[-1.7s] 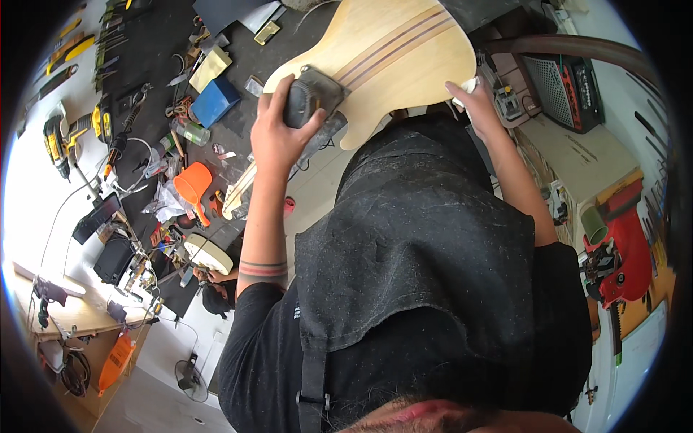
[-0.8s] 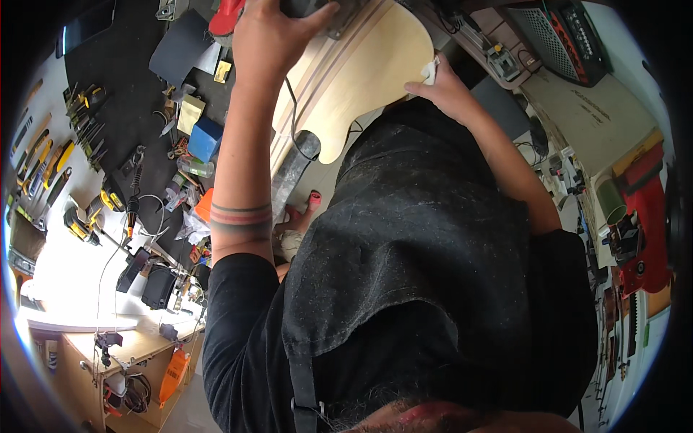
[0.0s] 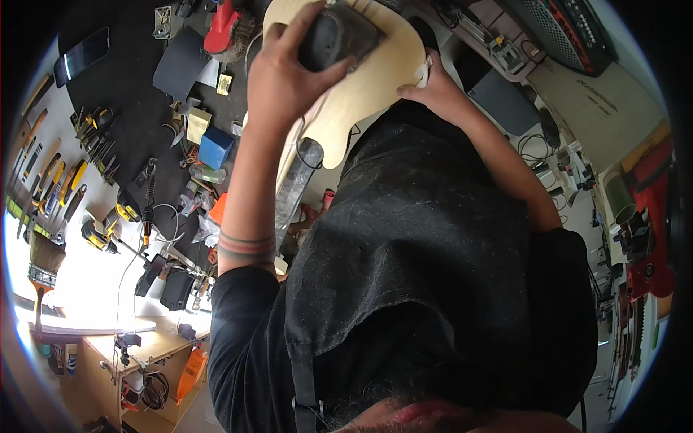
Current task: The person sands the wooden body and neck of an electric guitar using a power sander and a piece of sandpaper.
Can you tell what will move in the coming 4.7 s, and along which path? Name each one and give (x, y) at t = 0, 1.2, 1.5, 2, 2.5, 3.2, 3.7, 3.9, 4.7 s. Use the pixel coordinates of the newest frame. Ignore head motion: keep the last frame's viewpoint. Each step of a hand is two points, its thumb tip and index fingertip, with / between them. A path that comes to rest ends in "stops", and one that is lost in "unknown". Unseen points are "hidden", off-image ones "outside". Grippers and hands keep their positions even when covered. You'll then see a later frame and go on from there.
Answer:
grey power palm sander: (338, 37) (317, 5) (345, 7) (344, 0) outside (345, 11) (302, 13) (350, 14) (301, 22)
left hand: (350, 58)/(328, 2) (324, 10)/outside (355, 12)/outside (357, 0)/outside outside (359, 22)/outside (317, 11)/outside (367, 37)/outside (319, 23)/outside

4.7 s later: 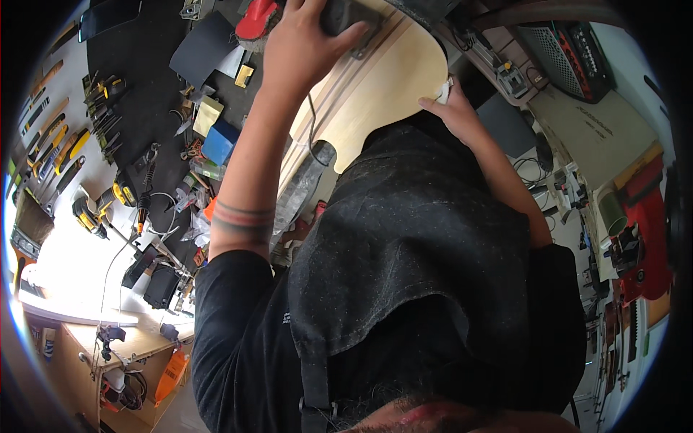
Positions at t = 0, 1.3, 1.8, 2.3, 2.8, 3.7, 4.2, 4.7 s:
grey power palm sander: (349, 22) (303, 227) (344, 232) (349, 233) (373, 239) (386, 226) (389, 234) (398, 234)
crumpled white tissue: (445, 91) (434, 24) (416, 18) (398, 13) (381, 9) hidden hidden hidden
left hand: (366, 26)/outside (312, 235)/(276, 232) (348, 237)/(324, 228) (350, 236)/(327, 230) (371, 241)/(348, 241) (387, 227)/(363, 227) (391, 235)/(367, 236) (397, 235)/(375, 238)
right hand: (420, 98)/(434, 73) (425, 26)/(413, 10) (287, 140)/(269, 118) outside (383, 35)/(359, 17) (373, 43)/(338, 31) (341, 112)/(316, 98) (317, 137)/(293, 116)

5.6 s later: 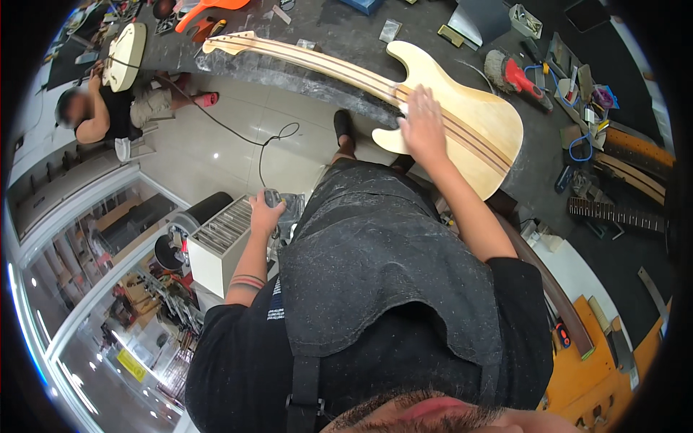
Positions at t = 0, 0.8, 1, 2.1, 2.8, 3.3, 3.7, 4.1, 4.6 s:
grey power palm sander: (281, 206) (242, 175) (242, 177) (307, 65) (375, 84) (382, 85) (383, 77) (390, 72) (390, 72)
crumpled white tissue: (404, 108) hidden hidden (378, 134) (368, 137) (397, 137) (435, 131) hidden hidden
left hand: (283, 204)/(262, 187) (241, 176)/(225, 163) (240, 178)/(223, 165) (290, 82)/(299, 47) (360, 94)/(391, 73) (365, 93)/(398, 76) (369, 85)/(400, 68) (378, 81)/(409, 67) (377, 80)/(409, 65)
right hand: (401, 119)/(414, 90) (337, 87)/(355, 57) (277, 70)/(286, 39) (380, 126)/(379, 131) (355, 116)/(352, 114) (384, 124)/(393, 120) (423, 123)/(438, 108) stops

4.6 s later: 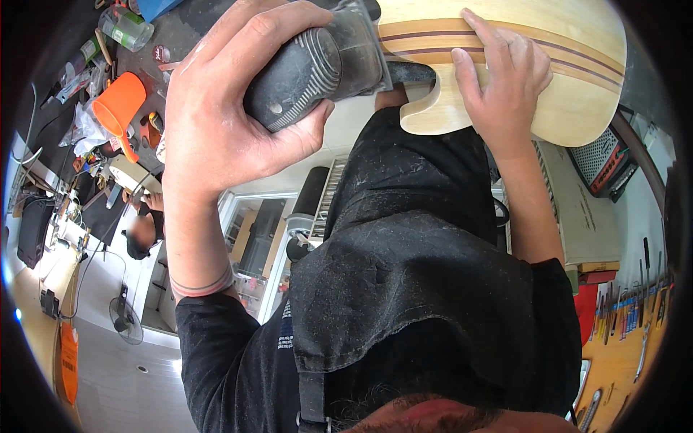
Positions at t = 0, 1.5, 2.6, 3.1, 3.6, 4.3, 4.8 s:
grey power palm sander: (316, 67) (332, 100) (183, 206) (175, 166) (173, 157) (169, 152) (170, 151)
crumpled white tissue: hidden (384, 191) (291, 79) (320, 83) (337, 104) (330, 95) (268, 35)
left hand: (313, 100)/(334, 18) (343, 150)/(337, 77) (181, 210)/(166, 215) (179, 168)/(158, 167) (176, 161)/(155, 156) stops
right hand: (457, 53)/(461, 15) (364, 189)/(352, 138) (303, 93)/(289, 90) (328, 98)/(312, 81) (345, 111)/(332, 111) (327, 107)/(321, 88) (253, 50)/(269, 36)

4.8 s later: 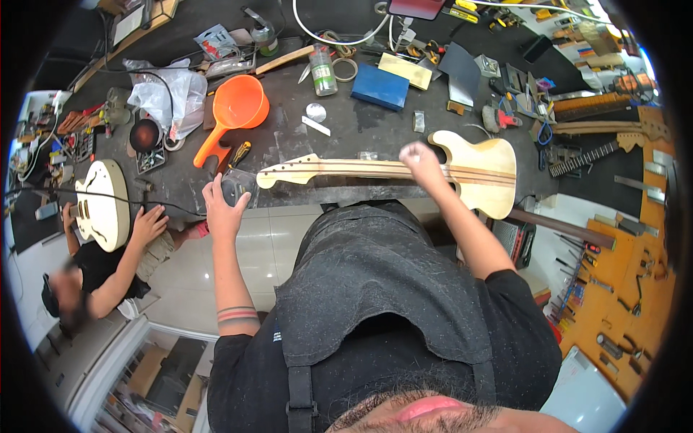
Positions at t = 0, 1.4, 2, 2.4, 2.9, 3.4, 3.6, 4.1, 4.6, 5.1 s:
crumpled white tissue: (410, 153) hidden hidden (444, 47) (417, 114) (269, 277) (258, 293) (245, 318) (240, 353) (245, 384)
small dark used sandpaper piece: hidden hidden (407, 52) (425, 50) (405, 118) (268, 254) (245, 301) (247, 378) hidden hidden
small white bottle: hidden (197, 222) (141, 260) (134, 250) hidden hidden hidden hidden hidden hidden
left hand: (244, 196)/(218, 176) (205, 220)/(197, 213) (143, 255)/(144, 255) (139, 246)/(137, 244) (156, 233)/(158, 238) (268, 259)/(265, 254) (247, 301)/(246, 299) (246, 375)/(250, 374) (267, 353)/(265, 351) (278, 355)/(277, 352)
right hand: (400, 155)/(404, 154) (401, 68)/(404, 58) (408, 52)/(408, 43) (429, 47)/(427, 42) (407, 116)/(401, 113) (273, 241)/(267, 242) (270, 256)/(257, 253) (253, 293)/(252, 290) (239, 339)/(238, 331) (245, 338)/(244, 337)

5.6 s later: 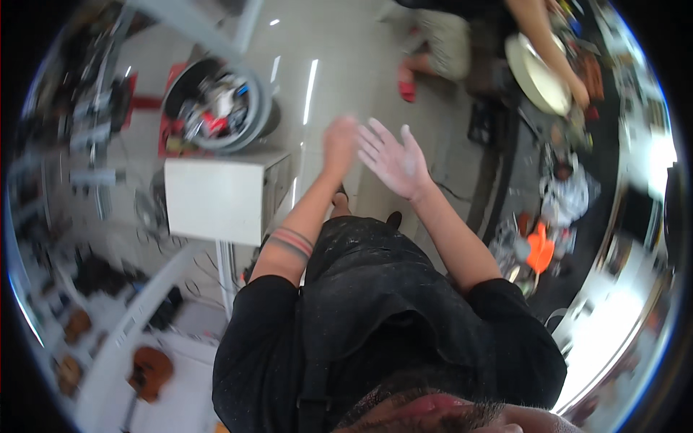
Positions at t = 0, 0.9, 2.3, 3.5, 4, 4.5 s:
left hand: (367, 135)/(367, 125) (480, 309)/(488, 305) (490, 346)/(486, 338) (492, 355)/(490, 354) stops
right hand: (407, 127)/(370, 120) (484, 344)/(491, 349) (479, 358)/(480, 355) (481, 361)/(486, 352) (481, 361)/(486, 351) (489, 361)/(487, 357)

